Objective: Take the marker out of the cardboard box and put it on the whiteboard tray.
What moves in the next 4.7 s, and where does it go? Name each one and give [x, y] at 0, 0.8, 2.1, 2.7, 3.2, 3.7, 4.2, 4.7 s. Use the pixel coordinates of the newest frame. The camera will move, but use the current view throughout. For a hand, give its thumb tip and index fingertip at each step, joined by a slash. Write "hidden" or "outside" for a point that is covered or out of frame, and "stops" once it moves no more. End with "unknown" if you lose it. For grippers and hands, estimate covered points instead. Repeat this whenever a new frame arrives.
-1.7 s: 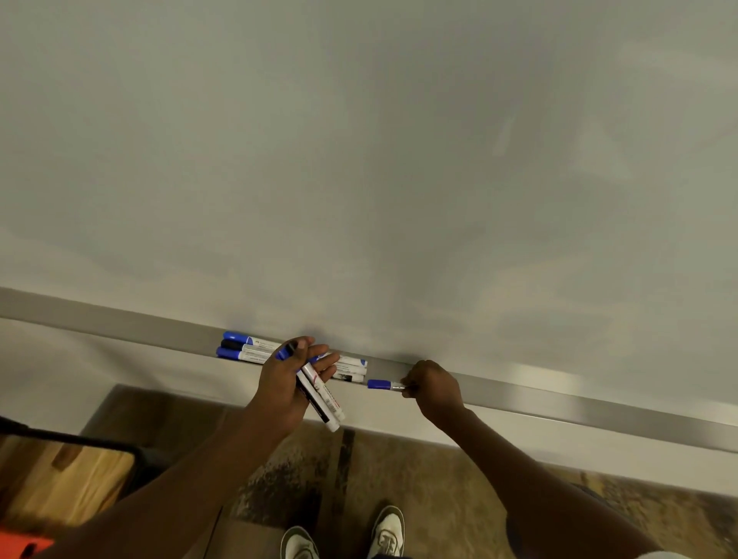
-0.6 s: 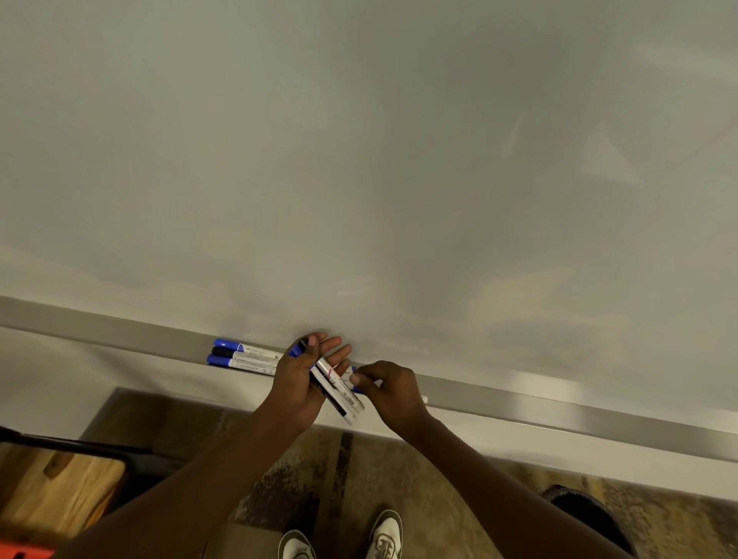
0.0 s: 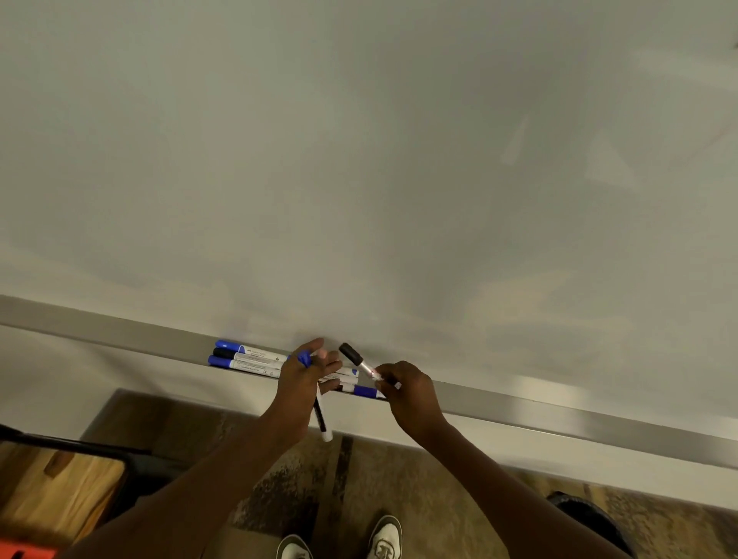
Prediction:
white marker with black cap: [368, 368] [388, 383] stops
blue-capped marker with dark stripe: [317, 406] [275, 403] [275, 405] [311, 398] [365, 403] [362, 403] [396, 384] [391, 379]
left hand: [328, 355]/[328, 344] [307, 444]/[320, 394] [301, 449]/[315, 402] [347, 397]/[351, 345] [376, 419]/[360, 376] [373, 400]/[332, 358] [345, 425]/[303, 395] [333, 423]/[293, 395]
right hand: [381, 382]/[373, 376] [407, 397]/[399, 396] [406, 395]/[396, 396] [312, 438]/[332, 393] [351, 403]/[329, 419] [354, 416]/[362, 399] [397, 404]/[403, 395] [401, 421]/[402, 398]

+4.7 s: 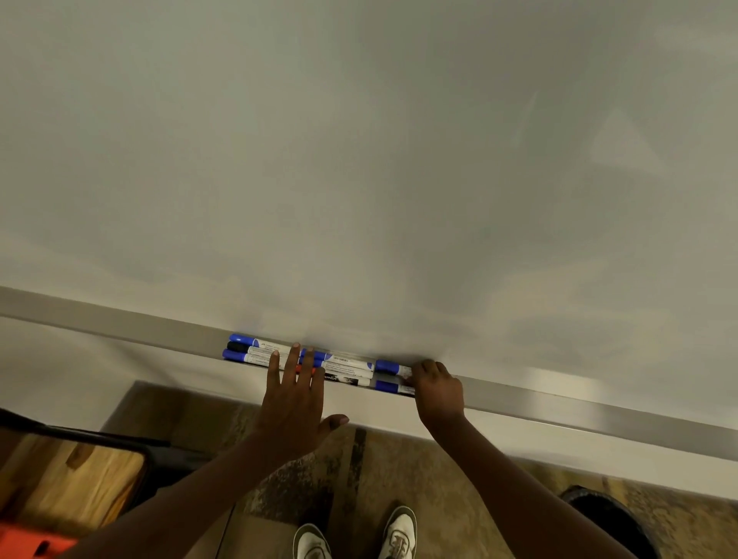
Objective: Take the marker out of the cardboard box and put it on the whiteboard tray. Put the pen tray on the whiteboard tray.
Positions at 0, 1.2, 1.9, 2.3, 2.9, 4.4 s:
blue-capped marker with dark stripe: [407, 372] [401, 377] [397, 383] stops
left hand: [349, 417]/[308, 388] [332, 398]/[299, 387] [285, 375]/[241, 359] [290, 374]/[241, 358] [292, 385]/[240, 350] outside
right hand: [418, 415]/[419, 392] [405, 392]/[408, 389] [402, 402]/[402, 384] [404, 408]/[402, 388] [404, 408]/[405, 389] outside/[64, 514]

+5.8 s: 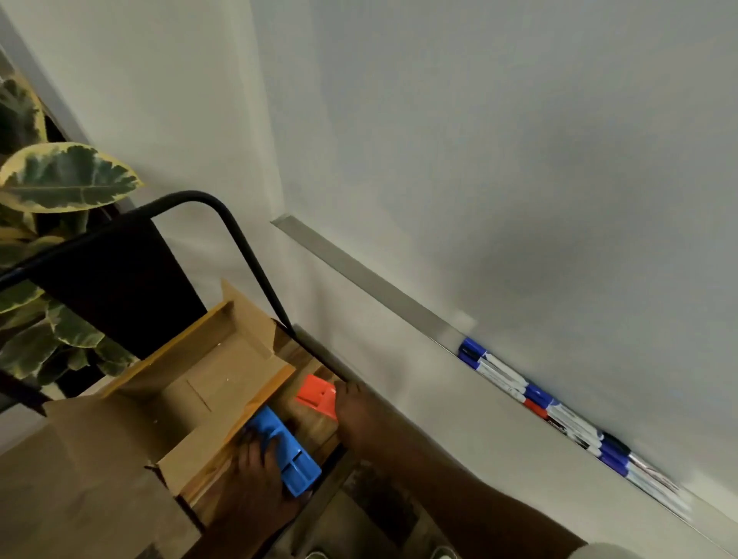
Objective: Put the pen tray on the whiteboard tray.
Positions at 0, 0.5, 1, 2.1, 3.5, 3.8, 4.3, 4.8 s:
red plastic pen tray: [327, 399] [426, 321] [428, 319] [436, 323] stops
blue plastic pen tray: [283, 451] [333, 429] [347, 421] [354, 419] [500, 361] [604, 426] outside outside
left hand: [307, 506]/[270, 456] [358, 456]/[321, 416] [371, 444]/[335, 407] [379, 443]/[338, 415] [490, 449]/[488, 380] [550, 496]/[546, 396] [558, 495]/[534, 433] [584, 495]/[527, 445]
right hand: [351, 423]/[343, 393] [440, 350]/[436, 318] [435, 344]/[437, 314] [446, 341]/[447, 317] [494, 393]/[513, 359] [586, 449]/[614, 409] outside outside

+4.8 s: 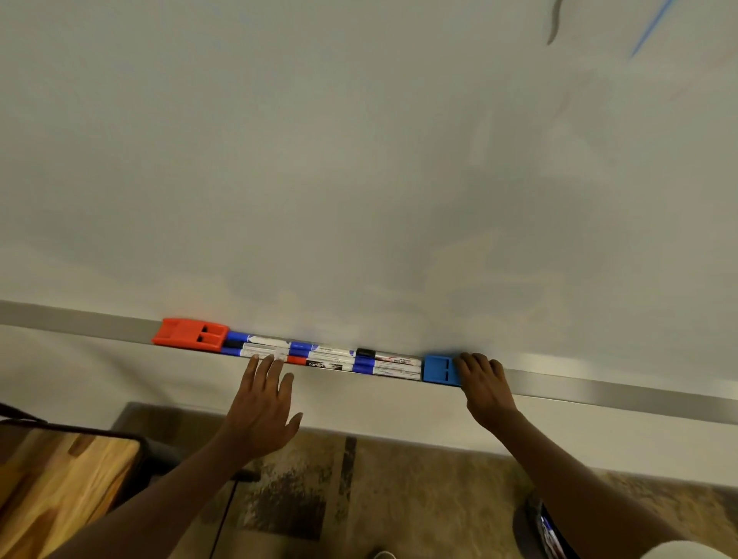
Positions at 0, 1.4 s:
right hand: [472, 404]/[460, 370] [466, 418]/[459, 388]

